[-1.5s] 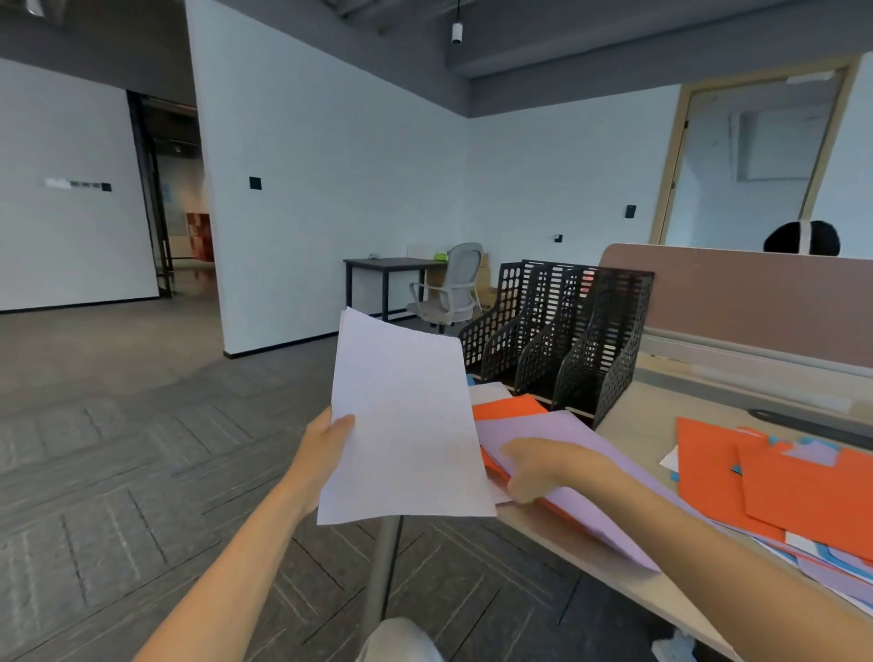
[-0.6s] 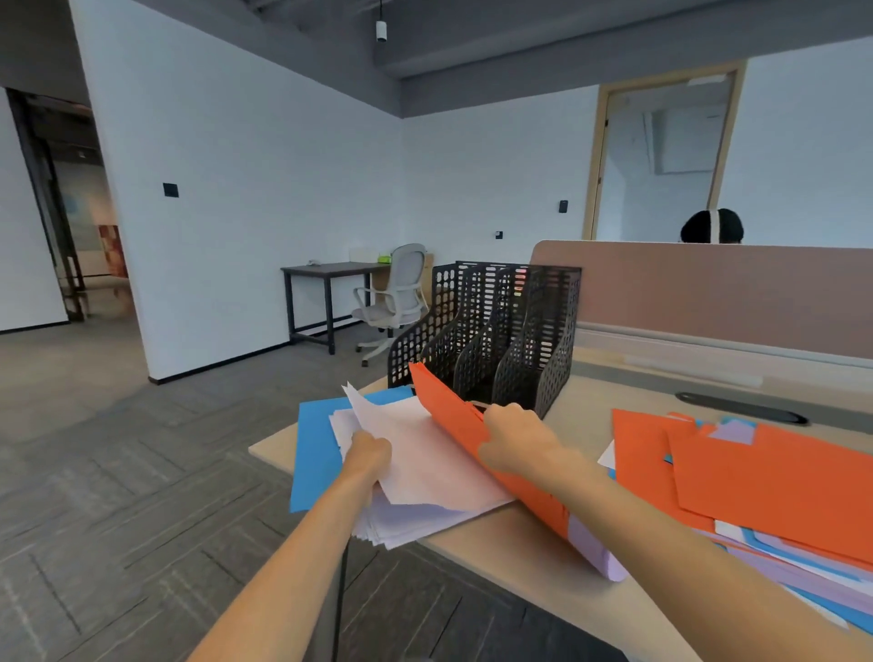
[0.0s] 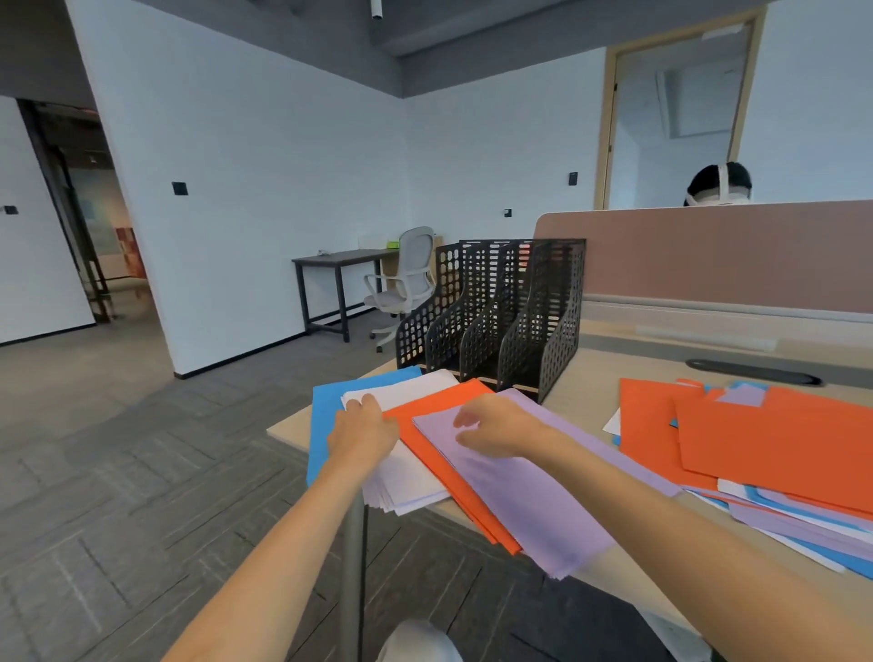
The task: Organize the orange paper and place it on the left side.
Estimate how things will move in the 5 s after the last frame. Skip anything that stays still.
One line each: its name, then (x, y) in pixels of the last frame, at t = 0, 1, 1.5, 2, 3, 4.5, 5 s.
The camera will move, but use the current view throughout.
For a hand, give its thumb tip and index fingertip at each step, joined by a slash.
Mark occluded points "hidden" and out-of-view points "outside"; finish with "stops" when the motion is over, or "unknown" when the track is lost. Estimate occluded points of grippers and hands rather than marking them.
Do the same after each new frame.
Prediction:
orange paper sheets: (777, 448) (828, 443) (831, 448) (865, 436) outside outside outside
stack of purple paper: (539, 478) (536, 449) stops
left hand: (384, 415)/(375, 411) (726, 424)/(668, 396) (711, 401)/(706, 409) (789, 427)/(774, 423) (766, 416)/(760, 400) (783, 411)/(768, 384) (807, 380)/(815, 375)
right hand: (461, 433)/(455, 421) (849, 482)/outside (861, 495)/outside outside outside outside outside

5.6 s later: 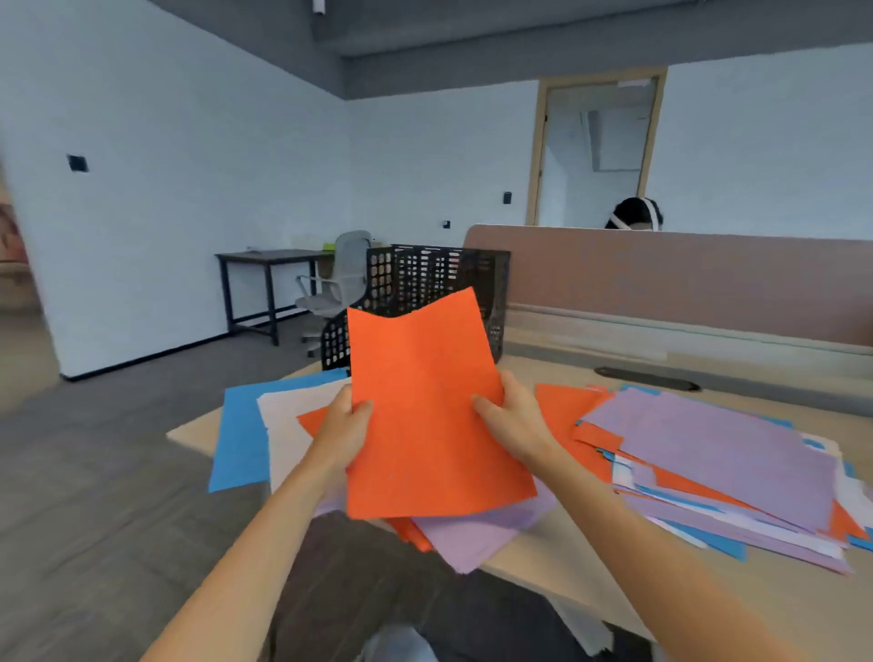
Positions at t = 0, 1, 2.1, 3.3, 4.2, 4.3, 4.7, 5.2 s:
orange paper sheets: (427, 412) (283, 460) (271, 456) (285, 456) (383, 440) (398, 440) (412, 444) (408, 444)
stack of purple paper: (477, 532) (477, 532) (431, 481) (454, 461) (465, 409) (469, 407) (462, 406) (408, 386)
left hand: (370, 397)/(379, 384) (189, 458)/(206, 442) (168, 460)/(189, 443) (186, 460)/(207, 445) (309, 444)/(316, 441) (339, 448)/(332, 437) (361, 455)/(356, 448) (353, 457)/(352, 445)
right hand: (476, 403)/(474, 387) (377, 505)/(387, 458) (385, 470)/(371, 456) (388, 488)/(365, 449) (462, 372)/(443, 333) (468, 370)/(448, 336) (462, 374)/(434, 325) (435, 393)/(414, 349)

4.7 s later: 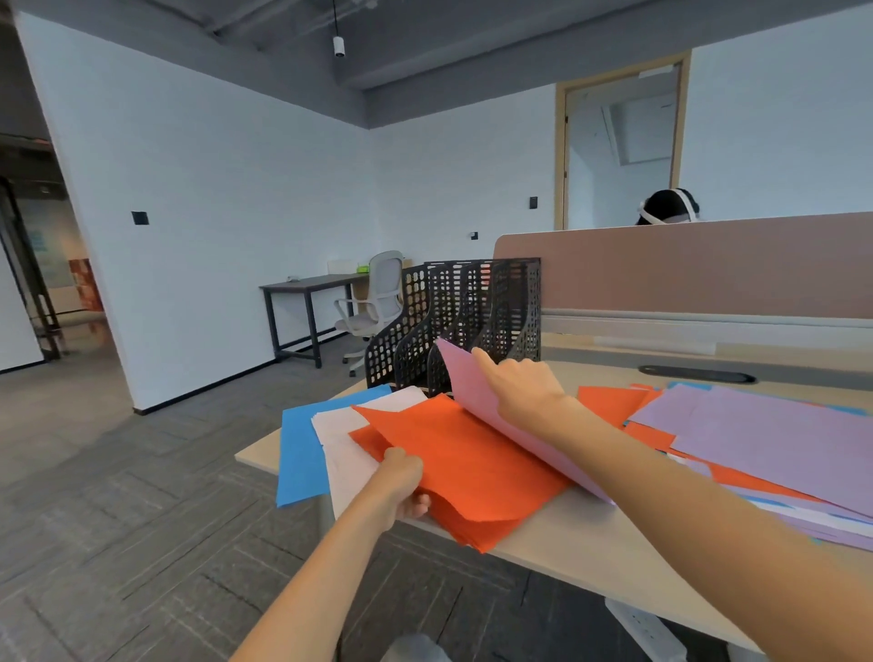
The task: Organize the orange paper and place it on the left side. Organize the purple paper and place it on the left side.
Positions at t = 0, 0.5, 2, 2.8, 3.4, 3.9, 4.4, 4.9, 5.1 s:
orange paper sheets: (464, 455) (461, 453) (418, 412) stops
purple paper sheets: (771, 440) (771, 440) (768, 413) (788, 418) (750, 456) (771, 426) (797, 386) (802, 396) (743, 361)
stack of purple paper: (511, 412) (458, 395) (486, 456) stops
left hand: (417, 465)/(412, 459) (410, 468)/(408, 457) (673, 420)/(643, 409) (701, 416)/(700, 405) (686, 392)/(693, 409) (723, 362)/(722, 337) (717, 341)/(712, 323) (730, 354)/(736, 340) (668, 329)/(670, 333)
right hand: (508, 382)/(477, 337) (483, 401)/(460, 361) (755, 467)/(770, 437) (842, 471)/(803, 454) outside/(793, 475) (822, 400)/(863, 395) outside outside (840, 364)/(840, 353)

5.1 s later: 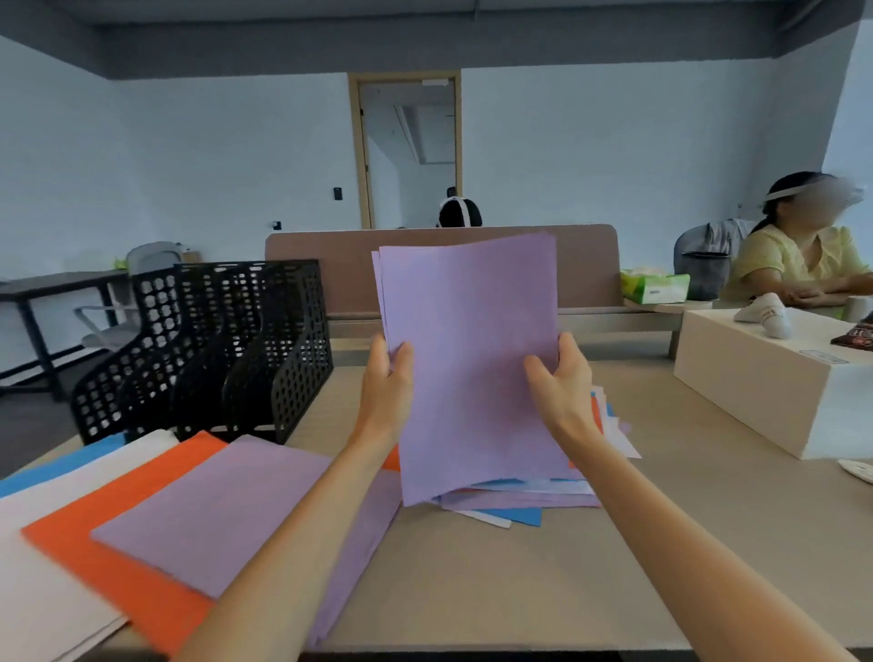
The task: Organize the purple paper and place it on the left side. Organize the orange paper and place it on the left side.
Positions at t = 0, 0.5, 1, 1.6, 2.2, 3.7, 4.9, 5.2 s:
purple paper sheets: (475, 366) (276, 516) (276, 531) (239, 518) stops
orange paper sheets: (496, 426) (496, 426) (496, 426) (503, 421) (507, 396) (515, 448) (510, 469) (520, 475)
left hand: (409, 346)/(413, 349) (130, 508)/(91, 479) (86, 528)/(86, 525) (422, 429)/(424, 422) (419, 407)/(419, 384) (469, 417)/(451, 402) (453, 419)/(452, 418) (471, 409)/(465, 396)
right hand: (535, 363)/(533, 355) (288, 461)/(303, 444) (289, 464)/(297, 439) (471, 448)/(484, 422) (553, 401)/(551, 410) (554, 429)/(563, 424) (552, 427)/(557, 408) (541, 423)/(559, 409)

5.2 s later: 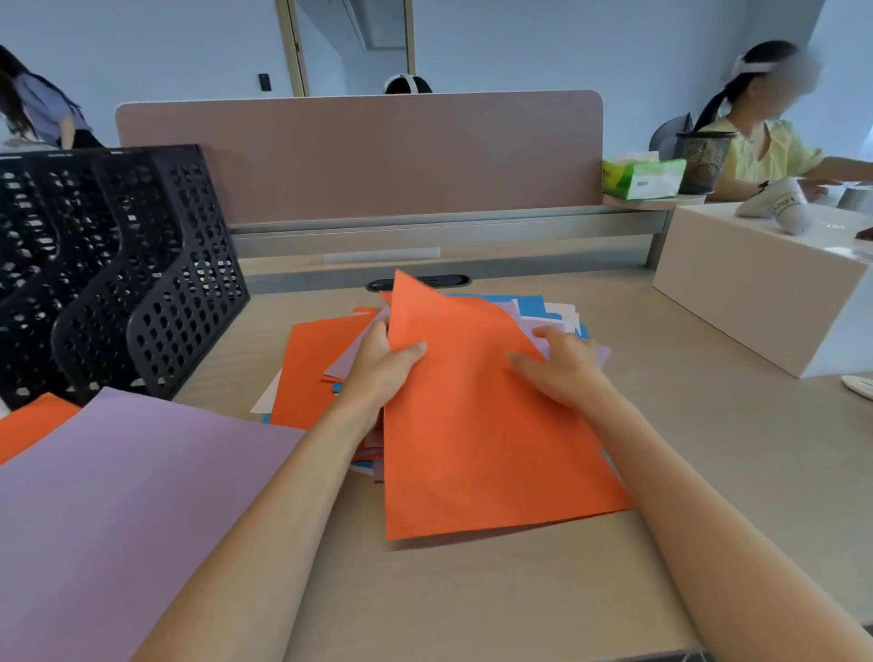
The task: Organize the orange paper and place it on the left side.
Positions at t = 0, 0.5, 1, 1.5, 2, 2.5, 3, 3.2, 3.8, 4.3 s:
purple paper sheets: (116, 505) (116, 505) (116, 505) (116, 505) (116, 505) (116, 505) (116, 505) (199, 500) (156, 526) (138, 446)
orange paper sheets: (484, 416) (473, 273) (482, 185) (466, 256) (136, 388) outside outside outside outside outside
left hand: (422, 340)/(413, 323) (398, 215)/(373, 189) (368, 151)/(364, 160) (387, 236)/(393, 229) outside/(35, 370) outside outside outside outside outside
right hand: (511, 351)/(532, 333) (550, 215)/(555, 204) (577, 171)/(577, 168) (518, 262)/(515, 254) (223, 317)/(212, 315) outside outside outside outside (29, 419)/outside

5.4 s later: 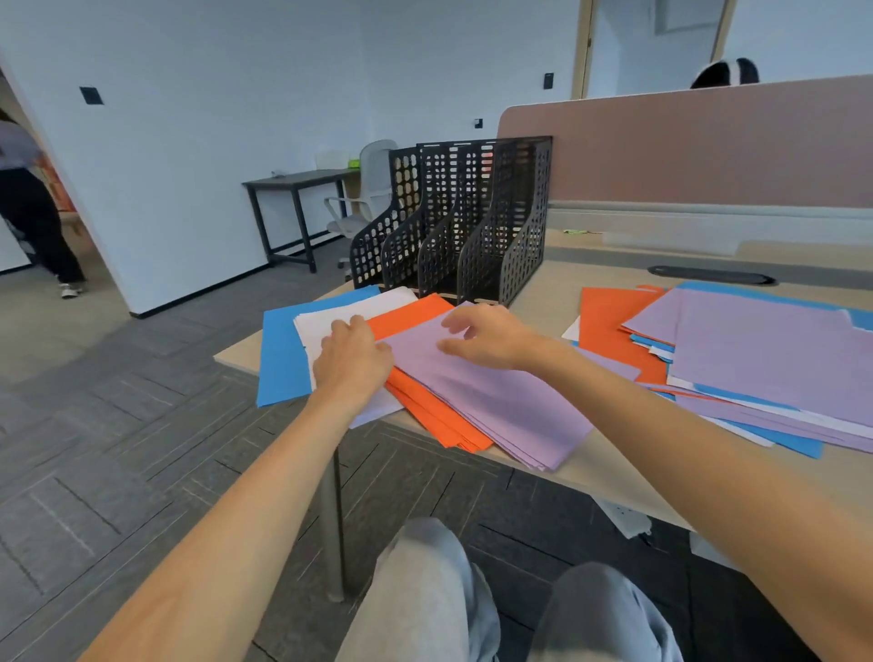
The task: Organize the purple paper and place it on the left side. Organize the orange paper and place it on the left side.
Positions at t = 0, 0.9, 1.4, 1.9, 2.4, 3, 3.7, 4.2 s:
purple paper sheets: (511, 389) (484, 353) (484, 353) (484, 353) (484, 353) (484, 353) hidden hidden
purple paper sheets: (764, 348) (766, 341) (777, 336) (766, 357) (778, 267) (698, 244) (511, 385) (472, 377)
left hand: (379, 340)/(363, 334) (663, 325)/(627, 305) (636, 298)/(637, 313) (624, 281)/(639, 287) (717, 195)/(721, 183) (645, 223)/(655, 220) (412, 329)/(381, 306) (617, 327)/(608, 310)
right hand: (439, 343)/(443, 326) (793, 364)/(857, 352) (856, 375)/outside (869, 341)/(861, 340) (836, 258)/(824, 268) (739, 269)/(735, 268) (553, 336)/(564, 317) (695, 356)/(722, 341)

